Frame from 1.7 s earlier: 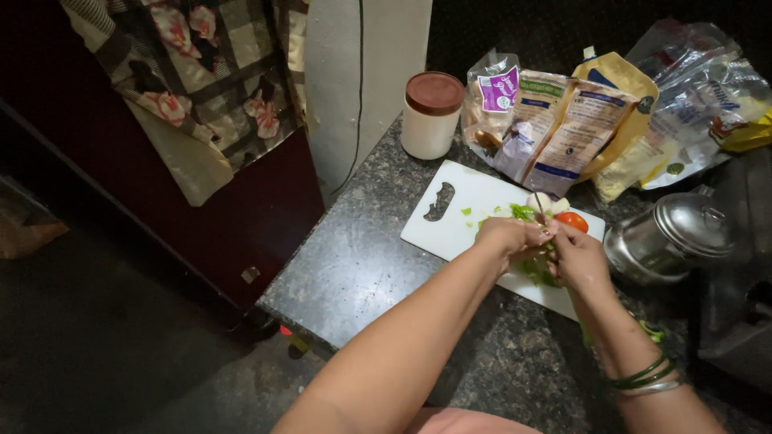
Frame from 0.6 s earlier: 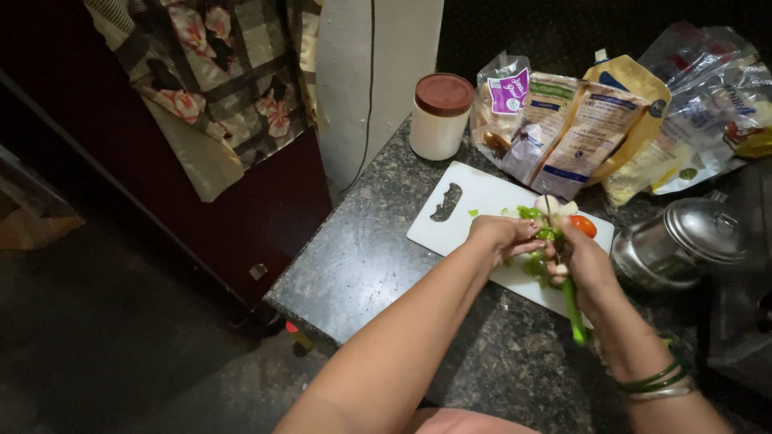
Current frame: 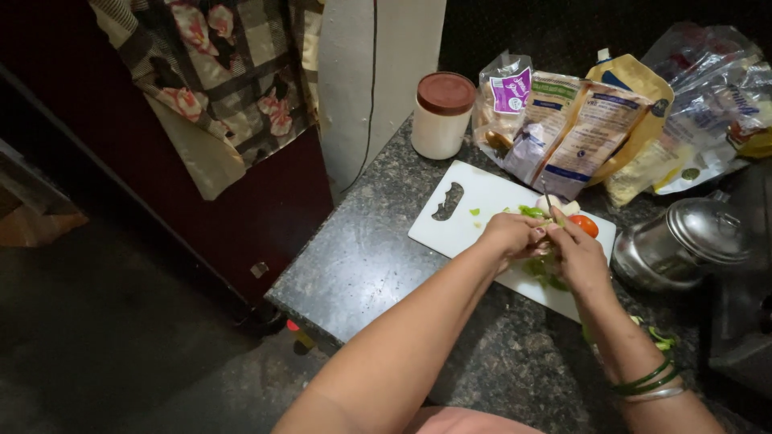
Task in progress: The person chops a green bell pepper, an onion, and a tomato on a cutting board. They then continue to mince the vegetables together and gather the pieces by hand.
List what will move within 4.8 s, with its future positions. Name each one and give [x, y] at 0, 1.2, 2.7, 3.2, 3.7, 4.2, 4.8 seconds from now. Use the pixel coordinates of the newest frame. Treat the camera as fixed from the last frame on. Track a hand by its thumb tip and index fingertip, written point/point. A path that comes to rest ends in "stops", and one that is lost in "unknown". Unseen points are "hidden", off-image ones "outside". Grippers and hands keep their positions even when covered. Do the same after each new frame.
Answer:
green-handled knife: [556, 229] [570, 263] [593, 246] [579, 261] [584, 257] [567, 254] [570, 257]
green bell pepper pieces: [542, 251] [540, 247] [537, 236] [522, 235] [515, 238] [538, 242] [540, 245]
left hand: [543, 232]/[546, 224] [546, 232]/[535, 243] [546, 269]/[553, 235] [545, 254]/[542, 251] [562, 240]/[551, 237] [554, 224]/[546, 230] [552, 225]/[551, 224]
right hand: [552, 229]/[551, 213] [555, 233]/[548, 240] [564, 249]/[574, 242] [558, 265]/[564, 254] [556, 256]/[557, 251] [562, 224]/[560, 218] [564, 224]/[553, 213]

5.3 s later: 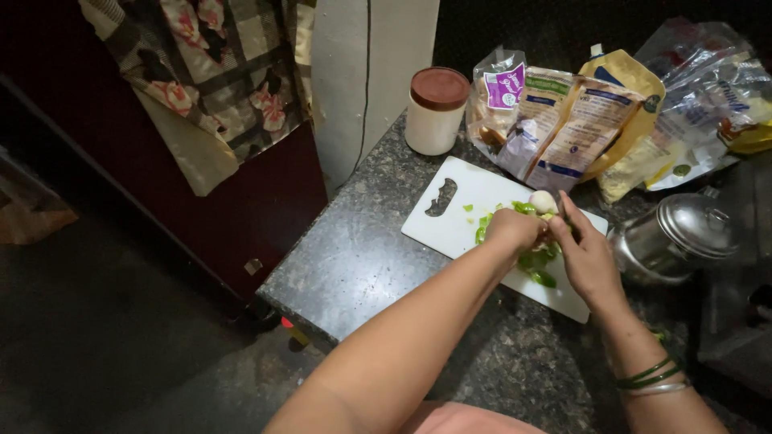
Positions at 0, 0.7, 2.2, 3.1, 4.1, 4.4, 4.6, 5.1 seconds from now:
green-handled knife: [569, 235] [552, 220] [562, 248] [573, 196] [554, 198] [549, 199] [543, 196] [568, 225]
round peeled onion: [543, 203] [543, 203] [543, 203] [543, 203] [522, 202] [523, 204] [520, 202] [510, 191]
green bell pepper pieces: [538, 245] [533, 248] [531, 233] [524, 237] stops
left hand: [545, 225]/[535, 232] [540, 224]/[539, 228] [513, 238]/[515, 243] [531, 216]/[531, 168] [513, 209]/[519, 189] [511, 208]/[514, 190] [517, 216]/[519, 190] [520, 198]/[510, 190]
right hand: [554, 220]/[564, 192] [549, 220]/[552, 197] [537, 267]/[558, 250] [544, 207]/[567, 175] [532, 211]/[536, 202] [539, 215]/[540, 203] [532, 214]/[538, 201] [519, 188]/[522, 181]

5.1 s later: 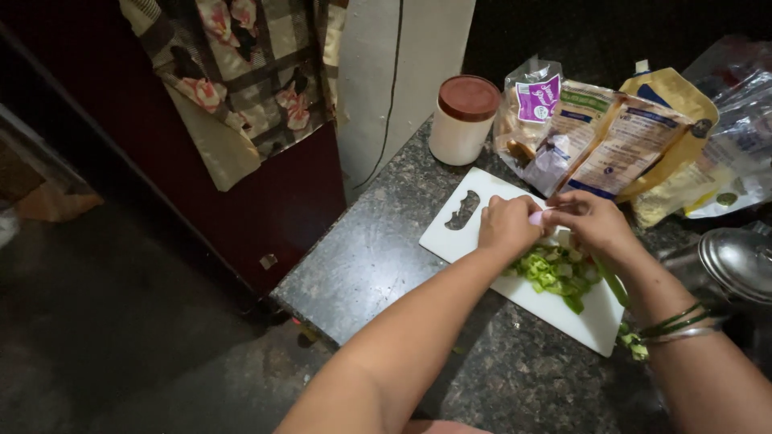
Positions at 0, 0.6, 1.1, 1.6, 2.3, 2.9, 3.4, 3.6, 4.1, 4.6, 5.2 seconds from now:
green-handled knife: [597, 259] [573, 215] [568, 219] [558, 215] [542, 231] [528, 245] [522, 263] [503, 251] [497, 243] [496, 237] [492, 237]
round peeled onion: [537, 218] [508, 215] hidden hidden hidden hidden hidden hidden hidden hidden hidden
small onion piece: hidden hidden [554, 219] [548, 219] [521, 229] [494, 226] [494, 260] [494, 258] [491, 252] stops
left hand: [547, 226]/[537, 216] [517, 220]/[506, 210] [536, 223]/[522, 232] [513, 218]/[505, 203] [514, 233]/[509, 219] [500, 226]/[486, 223] [496, 266]/[488, 251] [492, 263]/[488, 249] [488, 255]/[479, 244] [476, 246]/[477, 246] [475, 243]/[472, 247]
right hand: [547, 216]/[550, 208] [569, 231]/[582, 223] [551, 229]/[560, 217] [543, 228]/[549, 220] [533, 229]/[531, 220] [501, 263]/[525, 239] [512, 264]/[524, 253] [502, 264]/[510, 242] [496, 269]/[502, 237] [497, 266]/[502, 232] [495, 270]/[497, 232]

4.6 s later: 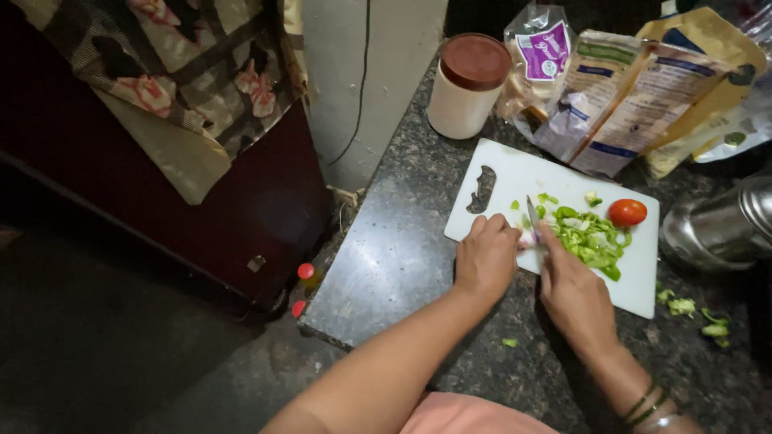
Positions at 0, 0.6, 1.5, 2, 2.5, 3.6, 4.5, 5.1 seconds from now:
green-handled knife: [538, 231] [533, 232] [528, 235] [539, 252] [533, 236] [539, 254] [547, 238] [546, 246]
left hand: [517, 244]/[517, 243] [515, 240]/[512, 245] [520, 242]/[513, 238] [512, 249]/[537, 231] [513, 247]/[534, 234] [514, 252]/[535, 233] [532, 241]/[521, 234] [531, 234]/[528, 233]
right hand: [544, 264]/[544, 225] [542, 268]/[540, 226] [539, 273]/[538, 232] [547, 280]/[542, 235] [545, 286]/[535, 236] [550, 287]/[540, 234] [553, 283]/[556, 238] [551, 288]/[552, 240]

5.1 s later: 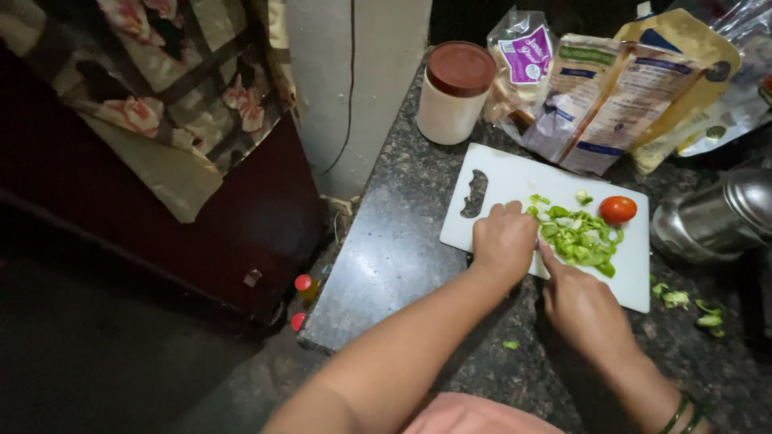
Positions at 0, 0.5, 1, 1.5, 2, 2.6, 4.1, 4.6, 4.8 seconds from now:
green-handled knife: [542, 247] [556, 250] [540, 267] [548, 265] [555, 264] [545, 250] [543, 243] [574, 263] [556, 270]
small onion piece: hidden hidden hidden hidden [542, 257] [540, 252] [541, 247] [556, 266] [556, 266]
left hand: [526, 236]/[523, 235] [530, 241]/[525, 237] [531, 244]/[528, 240] [530, 239]/[528, 236] [537, 244]/[538, 234] [526, 246]/[535, 234] [530, 246]/[542, 233] [533, 237]/[532, 198] [514, 217]/[511, 216]
right hand: [549, 288]/[547, 241] [563, 284]/[560, 240] [540, 281]/[542, 254] [543, 288]/[541, 263] [564, 294]/[555, 243] [555, 284]/[548, 241] [560, 292]/[550, 241] [583, 285]/[571, 244] [571, 300]/[555, 250]

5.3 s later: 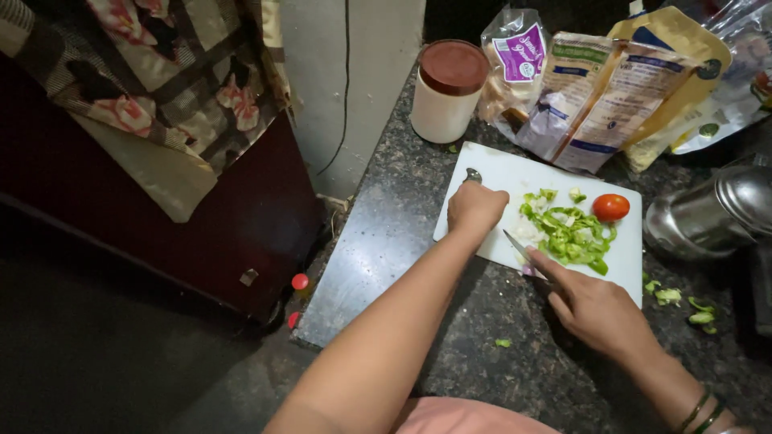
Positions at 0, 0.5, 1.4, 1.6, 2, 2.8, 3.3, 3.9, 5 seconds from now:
green-handled knife: [531, 259] [529, 254] [644, 210] [634, 210] [645, 199] [600, 189] [548, 230] [558, 225] [529, 209]
red tomato: [610, 207] [610, 207] [610, 207] [611, 206] [619, 199] [555, 167] [488, 177] [499, 192] [512, 205]
round peeled onion: hidden [477, 186] [494, 194] [503, 193] [531, 167] stops
green bell pepper pieces: [569, 233] [569, 233] [569, 233] [569, 233] [569, 233] [569, 233] [561, 207] [564, 207] [575, 214]
left hand: [505, 199]/[495, 200] [496, 199]/[475, 176] [506, 206]/[496, 191] [513, 207]/[503, 188] [540, 183]/[527, 159] [576, 175]/[572, 167] [491, 157]/[493, 171] [513, 177]/[503, 186] [518, 215]/[504, 197]
right hand: [550, 300]/[530, 245] [539, 283]/[527, 234] [621, 222]/[648, 195] [610, 220]/[631, 193] [602, 209]/[647, 194] [566, 187]/[578, 171] [521, 233]/[550, 202] [542, 223]/[560, 194] [537, 237]/[534, 196]

